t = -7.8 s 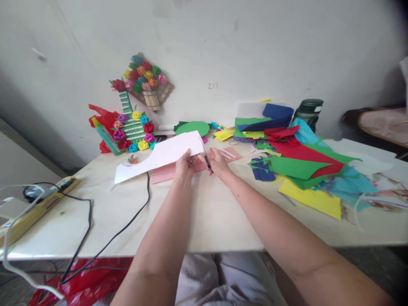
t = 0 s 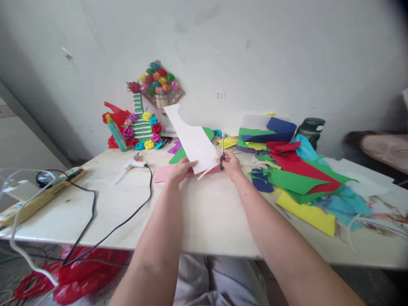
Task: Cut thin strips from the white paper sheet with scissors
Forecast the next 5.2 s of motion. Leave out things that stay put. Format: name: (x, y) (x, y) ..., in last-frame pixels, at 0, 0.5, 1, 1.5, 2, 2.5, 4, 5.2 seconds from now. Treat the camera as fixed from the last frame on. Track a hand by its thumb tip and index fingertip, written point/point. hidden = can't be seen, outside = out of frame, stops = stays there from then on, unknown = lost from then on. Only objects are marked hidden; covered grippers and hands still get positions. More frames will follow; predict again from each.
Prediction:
white paper sheet: (192, 142) (204, 132) (209, 133) (211, 131) (192, 129) (193, 134) (208, 135) (207, 136)
black-handled scissors: (222, 156) (222, 158) (221, 159) (218, 160) (216, 165) (218, 169) (219, 173) (218, 172)
left hand: (198, 163)/(197, 159) (195, 153)/(198, 153) (197, 157)/(197, 156) (196, 154)/(195, 153) (182, 153)/(182, 153) (181, 155)/(180, 152) (189, 156)/(189, 152) (188, 156)/(188, 152)
right hand: (216, 159)/(220, 154) (215, 158)/(218, 156) (215, 155)/(220, 156) (211, 158)/(216, 157) (209, 162)/(211, 167) (214, 168)/(217, 174) (212, 176)/(217, 178) (211, 175)/(216, 178)

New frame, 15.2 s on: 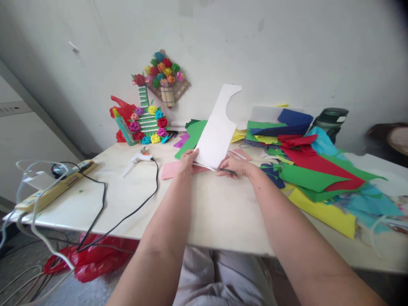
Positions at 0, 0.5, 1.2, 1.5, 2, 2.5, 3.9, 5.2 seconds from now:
white paper sheet: (217, 129) (217, 129) (213, 128) (210, 125) (192, 136) (193, 141) stops
thin white paper strip: hidden hidden hidden (204, 173) (204, 173) (204, 173) (208, 155) (210, 154)
left hand: (199, 149)/(197, 152) (199, 149)/(196, 153) (197, 148)/(195, 152) (195, 147)/(194, 151) (186, 146)/(186, 148) (186, 147)/(187, 147) (205, 144)/(206, 151) (206, 145)/(208, 151)
right hand: (216, 176)/(223, 176) (215, 176)/(223, 176) (214, 174)/(218, 174) (214, 175)/(217, 175) (219, 174)/(220, 173) (223, 170)/(224, 168) (209, 162)/(209, 165) (213, 154)/(212, 162)

